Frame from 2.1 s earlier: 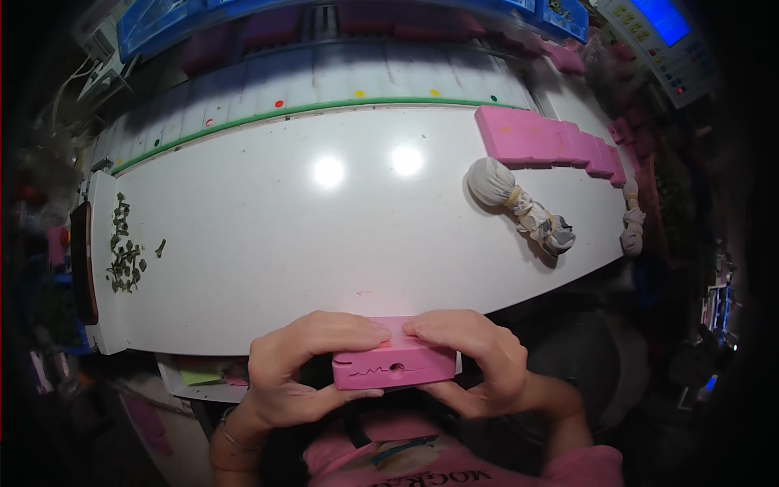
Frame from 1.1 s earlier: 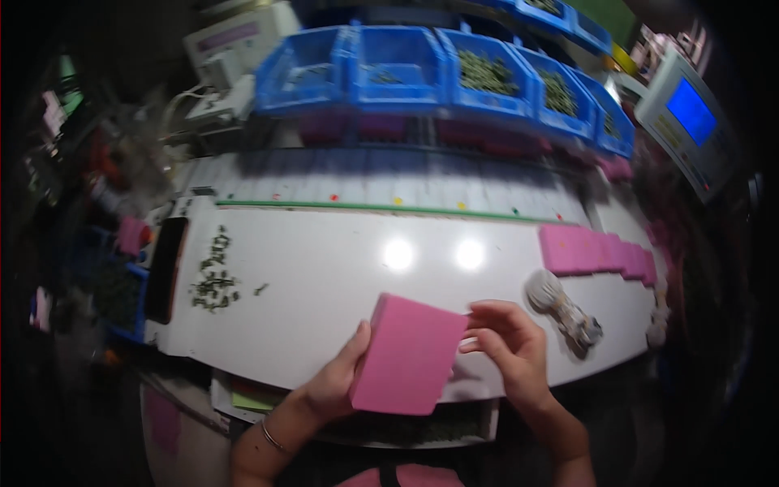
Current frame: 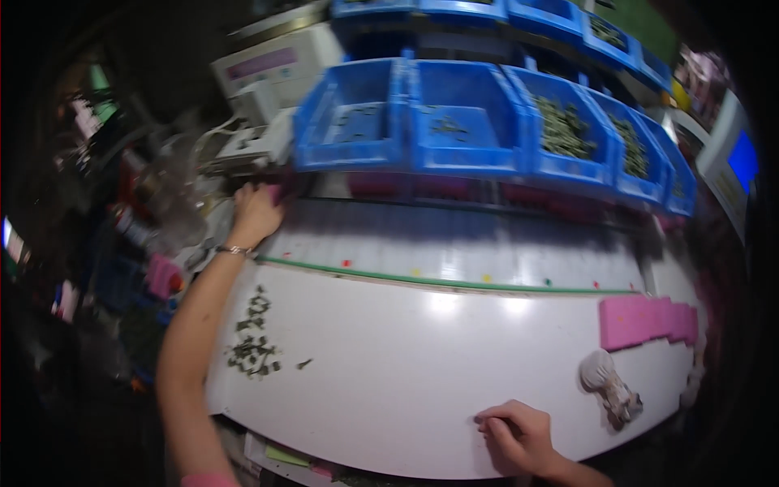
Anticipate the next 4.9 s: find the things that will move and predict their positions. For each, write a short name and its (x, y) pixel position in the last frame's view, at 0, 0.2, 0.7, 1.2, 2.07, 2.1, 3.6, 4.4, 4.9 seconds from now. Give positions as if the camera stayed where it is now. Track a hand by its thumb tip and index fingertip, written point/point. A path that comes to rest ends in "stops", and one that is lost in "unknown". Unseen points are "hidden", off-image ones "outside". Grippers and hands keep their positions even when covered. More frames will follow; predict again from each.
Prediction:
row of pink rubber molds: (487, 192) (487, 192) hidden hidden (436, 311) (406, 339) outside stops
left hand: (293, 203)/(268, 191) (339, 239)/(312, 217) (449, 204)/(442, 169) (469, 206)/(460, 171) (417, 364)/(412, 275) (394, 391)/(381, 301) (212, 432)/(177, 412) (197, 441)/(158, 408) (206, 432)/(169, 399)
right hand: (498, 417)/(490, 415) (516, 406)/(513, 397) (542, 222)/(539, 182) unknown

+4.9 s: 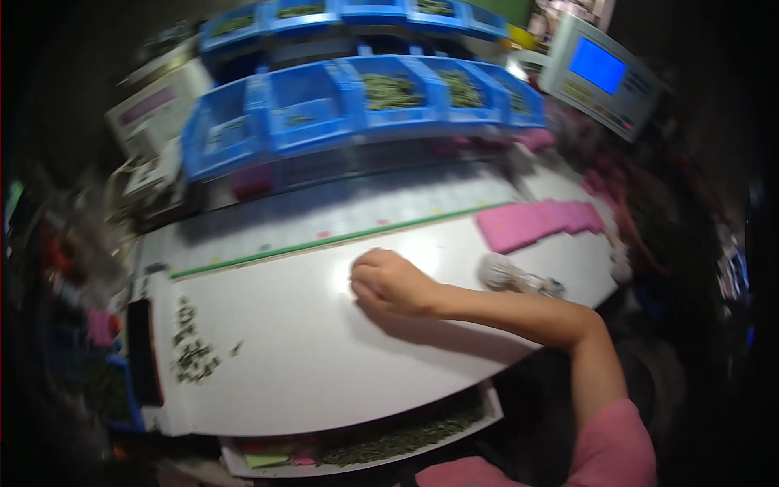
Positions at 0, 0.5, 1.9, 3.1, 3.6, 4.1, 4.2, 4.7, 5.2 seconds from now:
pink mold with cross-shaped cavity: hidden hidden (382, 364) (366, 372) (373, 379) (373, 364) (364, 374) (328, 312) hidden
green wax cross: hidden hidden (362, 367) (375, 367) (390, 373) (386, 338) (407, 317) outside hidden
right hand: (362, 287)/(364, 285) (448, 289)/(445, 283) (429, 366)/(397, 294) (397, 374)/(399, 364) (441, 383)/(441, 364) (451, 342)/(454, 324) (464, 291)/(471, 280) outside (533, 70)/(526, 60)

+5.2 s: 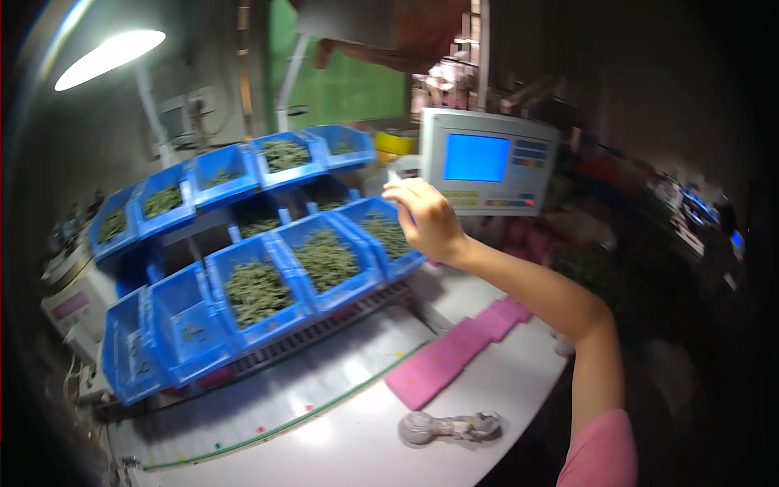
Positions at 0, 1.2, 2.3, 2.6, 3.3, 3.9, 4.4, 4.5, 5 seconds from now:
white cloth powder pouch: (449, 427) (440, 435) outside outside (318, 468) (338, 471) (319, 455) (332, 473) (326, 462)
left hand: outside outside outside outside outside/(264, 475) outside/(259, 474) outside/(267, 476) outside/(272, 475) outside/(278, 473)
right hand: (406, 200)/(395, 192) (457, 441)/(421, 428) outside outside (345, 484)/(290, 477) (345, 479)/(298, 473) (342, 482)/(289, 471) (346, 486)/(296, 478) (336, 471)/(285, 462)

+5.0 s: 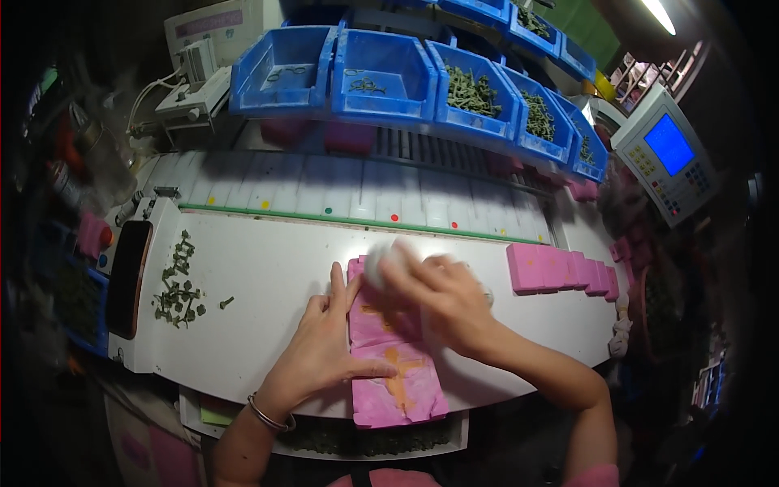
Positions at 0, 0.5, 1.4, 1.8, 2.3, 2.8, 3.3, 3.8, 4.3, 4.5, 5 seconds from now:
pink rectangular rubber mold: (285, 131) (285, 131) (285, 131) (285, 131) (285, 131) hidden hidden hidden (291, 203) (197, 342) outside
pink mold with cross-shaped cavity: (392, 341) (399, 348) (374, 341) (185, 176) (194, 156) hidden hidden hidden hidden hidden hidden
pink rectangular rubber mold: (349, 138) (349, 138) (349, 138) (349, 138) (349, 138) (349, 138) (354, 152) (352, 174) (350, 201) (257, 322) outside
white cloth powder pouch: (426, 280) (490, 294) stops
left hand: (395, 375)/(347, 272) (362, 372)/(327, 301) (327, 327)/(374, 331) (191, 191)/(172, 181) (209, 146)/(173, 146) (289, 155)/(275, 138) (326, 151)/(317, 125) (320, 160)/(319, 117) (326, 246)/(322, 174) (262, 371)/(227, 276) outside
right hand: (417, 299)/(392, 255) (421, 385)/(442, 289) (440, 326)/(430, 293) (423, 331)/(414, 321) (434, 331)/(424, 330) (415, 318)/(407, 311) (356, 166)/(361, 136) (348, 163)/(350, 135) (370, 239)/(356, 185) (324, 348)/(266, 291) outside

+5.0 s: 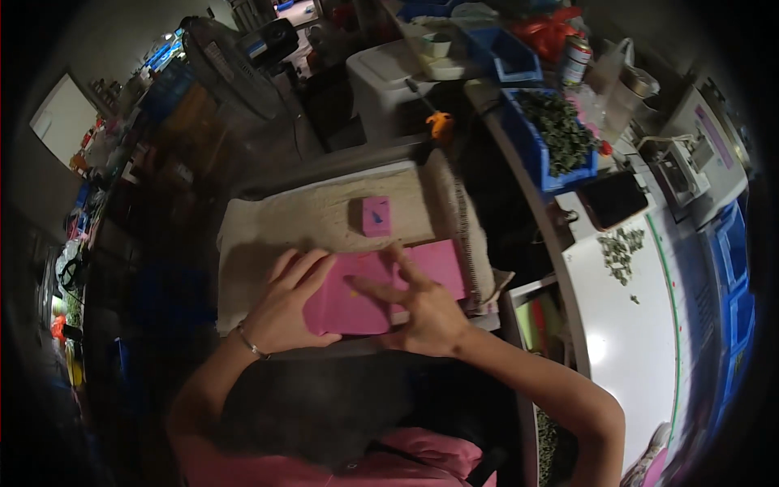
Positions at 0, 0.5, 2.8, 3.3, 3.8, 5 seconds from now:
pink rectangular rubber mold: (310, 296) (268, 307) hidden hidden hidden hidden
pink rectangular rubber mold: (359, 293) (301, 297) hidden hidden hidden hidden
small pink block mold: (376, 215) (376, 215) (630, 397) (628, 427) (631, 414) (650, 400)
green wax ring: hidden hidden hidden hidden (639, 421) (621, 437)
left hand: (334, 332)/(337, 259) (295, 338)/(276, 277) (591, 402)/(634, 368) (602, 428)/(641, 409) (606, 431)/(640, 399) (617, 434)/(627, 425)
right hand: (386, 336)/(356, 277) (322, 331)/(301, 287) (612, 426)/(610, 431) (613, 434)/(606, 434) (616, 437)/(654, 423) (614, 447)/(629, 432)

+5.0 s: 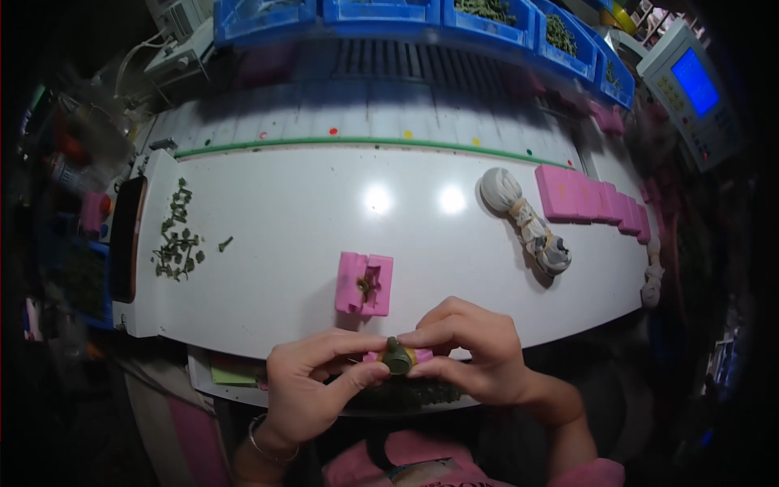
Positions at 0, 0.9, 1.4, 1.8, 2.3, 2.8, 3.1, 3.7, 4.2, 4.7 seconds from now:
green wax ring: (397, 358) (453, 391) (428, 376) hidden hidden hidden hidden hidden hidden hidden
yellow and pink mold insert: (376, 358) (430, 396) (394, 385) (295, 287) (280, 290) (377, 366) (409, 362) (446, 366) (478, 297) hidden
yellow and pink mold insert: (419, 356) (454, 300) (454, 300) (454, 300) (454, 300) (448, 318) (446, 358) (452, 363) (478, 268) (512, 184)
left hand: (383, 368)/(382, 339) (415, 406)/(429, 381) (375, 391)/(374, 375) (293, 301)/(289, 283) (278, 300)/(273, 287) (370, 377)/(368, 347) (407, 371)/(404, 339) (429, 386)/(452, 376) (433, 323)/(445, 311) (353, 350)/(343, 324)
right hand: (409, 369)/(403, 334) (428, 412)/(436, 376) (406, 378)/(409, 352) (367, 29)/(364, 45) (413, 43)/(403, 36) (453, 327)/(454, 305) (462, 358)/(458, 333) (467, 349)/(461, 353) (478, 302)/(493, 248) (497, 201)/(505, 164)

